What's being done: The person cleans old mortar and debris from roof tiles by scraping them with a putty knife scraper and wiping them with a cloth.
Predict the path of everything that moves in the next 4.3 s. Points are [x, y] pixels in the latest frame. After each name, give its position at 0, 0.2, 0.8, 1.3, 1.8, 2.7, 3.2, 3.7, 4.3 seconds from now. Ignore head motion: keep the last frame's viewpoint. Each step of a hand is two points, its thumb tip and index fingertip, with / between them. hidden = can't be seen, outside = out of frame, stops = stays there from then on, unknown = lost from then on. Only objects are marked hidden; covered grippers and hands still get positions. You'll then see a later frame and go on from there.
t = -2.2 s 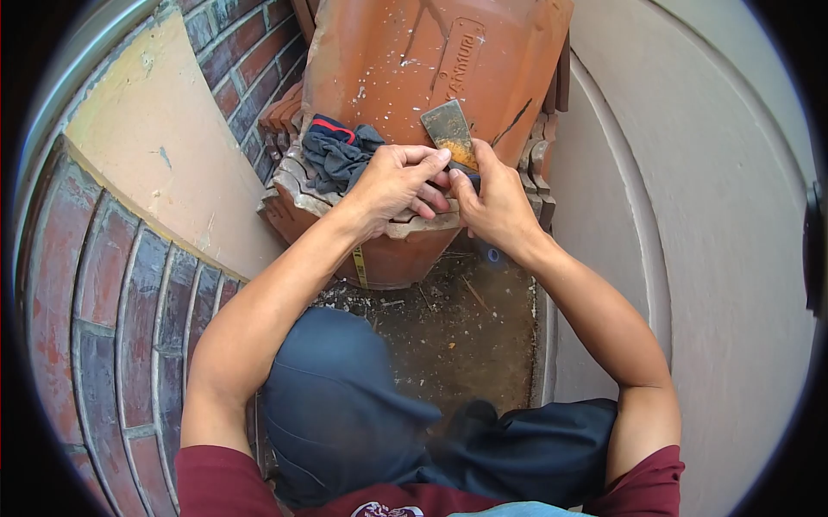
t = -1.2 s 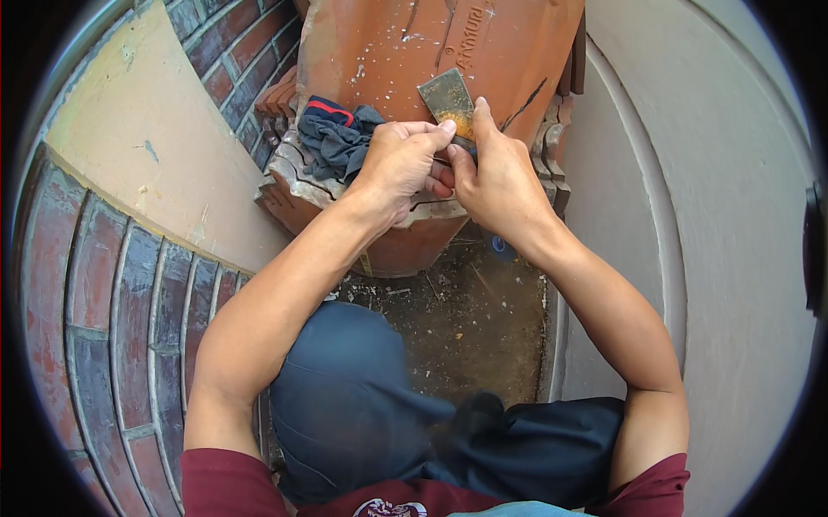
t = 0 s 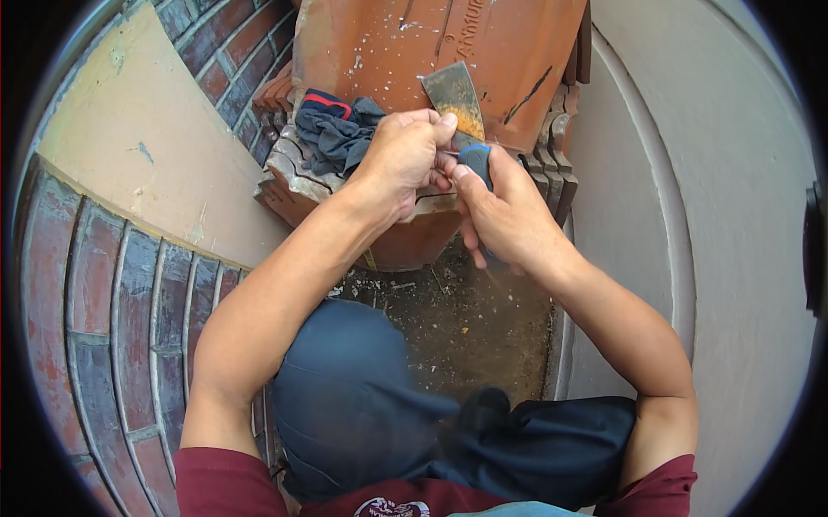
left hand: [454, 115]/[457, 133] [456, 112]/[457, 132] [453, 109]/[454, 129] [456, 110]/[453, 129] [457, 117]/[458, 137] [457, 126]/[457, 148] [458, 129]/[462, 148] [454, 134]/[464, 153] [450, 134]/[463, 158]
right hand: [454, 166]/[464, 181] [457, 165]/[470, 181] [456, 160]/[469, 176] [464, 162]/[470, 176] [473, 170]/[480, 184] [476, 179]/[485, 187] [481, 180]/[489, 192] [486, 173]/[508, 187] [486, 176]/[500, 191]

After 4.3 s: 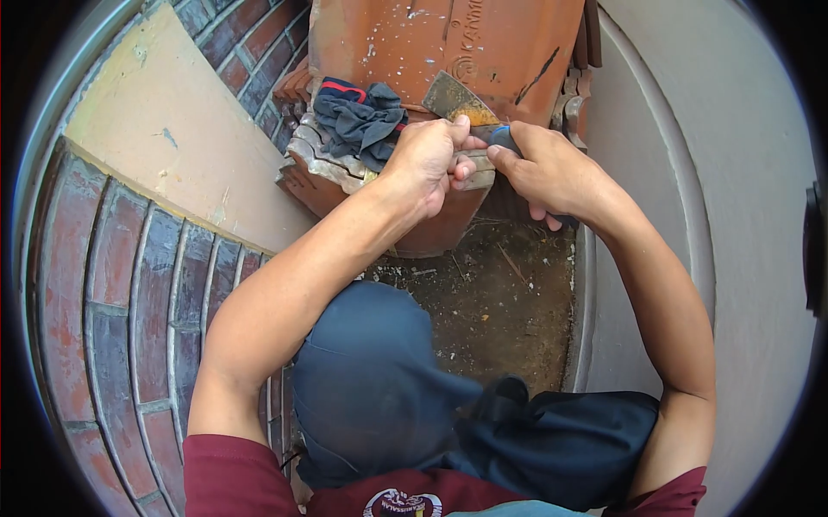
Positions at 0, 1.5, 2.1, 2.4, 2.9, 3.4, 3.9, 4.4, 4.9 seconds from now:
rusty putty knife with blue and black handle: [492, 129] [457, 88] [422, 40] [423, 31] [507, 5] [549, 1] [579, 3] [589, 8] [584, 20]
dark gray cloth with red stripe: [358, 119] [358, 119] [368, 116] [350, 118] [375, 108] [429, 41] outside outside outside
left hand: [462, 115]/[475, 138] [443, 94]/[450, 126] [384, 135]/[364, 103] [359, 125]/[341, 113] [378, 113]/[384, 87] [412, 34]/[426, 13] outside outside outside
right hand: [496, 151]/[512, 167] [468, 115]/[470, 99] [439, 77]/[442, 48] [445, 58]/[442, 42] [519, 30]/[520, 5] [554, 24]/[555, 6] [581, 27]/[578, 13] [590, 30]/[590, 15] [583, 40]/[583, 27]

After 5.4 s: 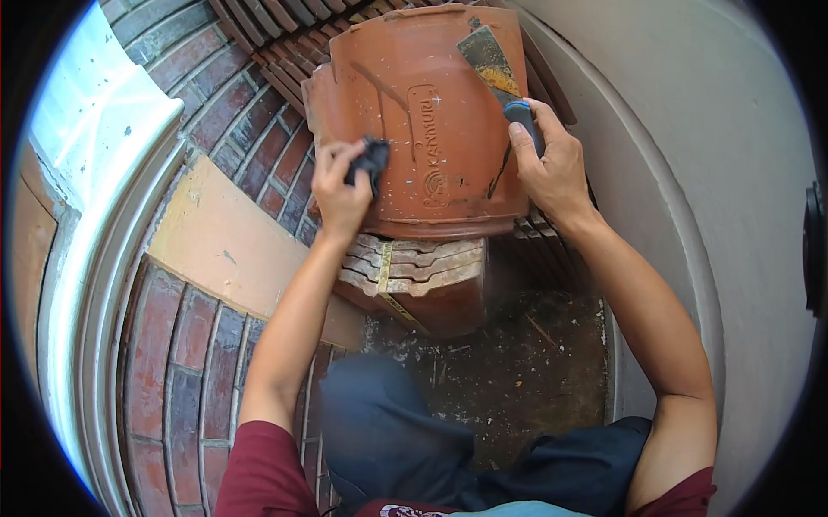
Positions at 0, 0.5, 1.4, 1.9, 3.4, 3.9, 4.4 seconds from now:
rusty putty knife with blue and black handle: [512, 101] [565, 79] [577, 91] [579, 97] [494, 103] [565, 84] [582, 116]
dark gray cloth with red stripe: [369, 159] [509, 118] [500, 88] [535, 90] [361, 117] [438, 199] [426, 230]
left hand: [353, 155]/[358, 132] [488, 114]/[511, 99] [486, 96]/[509, 84] [525, 94]/[545, 90] [356, 99]/[351, 87] [437, 215]/[461, 203] [412, 240]/[433, 225]
right hand: [515, 124]/[517, 106] [561, 102]/[561, 91] [569, 105]/[566, 103] [573, 110]/[569, 108] [499, 134]/[497, 112] [558, 104]/[552, 104] [578, 116]/[570, 106]

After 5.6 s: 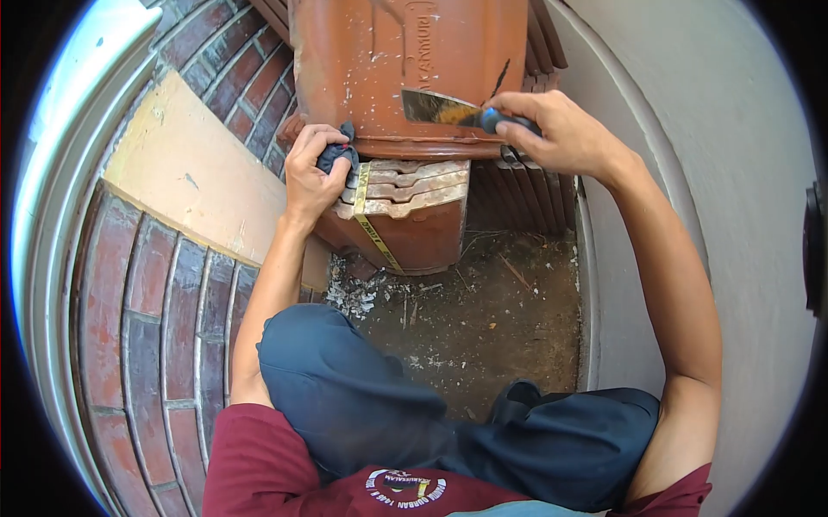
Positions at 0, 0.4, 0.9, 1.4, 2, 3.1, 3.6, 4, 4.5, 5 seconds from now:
rusty putty knife with blue and black handle: [481, 118] [469, 120] [450, 127] [429, 127] [473, 29] [437, 95] [387, 141] [383, 119] [394, 103] [389, 80]
dark gray cloth with red stripe: [336, 154] [341, 158] [343, 160] [341, 155] [448, 182] [424, 189] [322, 176] [344, 162] [337, 155] [409, 180]
left hand: [341, 158]/[343, 140] [349, 164]/[348, 152] [351, 158]/[347, 142] [346, 158]/[345, 137] [485, 219]/[500, 210] [417, 186]/[427, 174] [308, 164]/[302, 146] [337, 157]/[332, 138] [338, 149]/[332, 140] [407, 186]/[407, 166]
right hand: [505, 124]/[498, 117] [489, 131]/[485, 122] [464, 132]/[455, 113] [450, 126]/[441, 109] [487, 41]/[486, 19] [467, 100]/[457, 76] [405, 150]/[412, 141] [401, 128]/[405, 120] [417, 112]/[422, 97] [413, 92]/[417, 72]

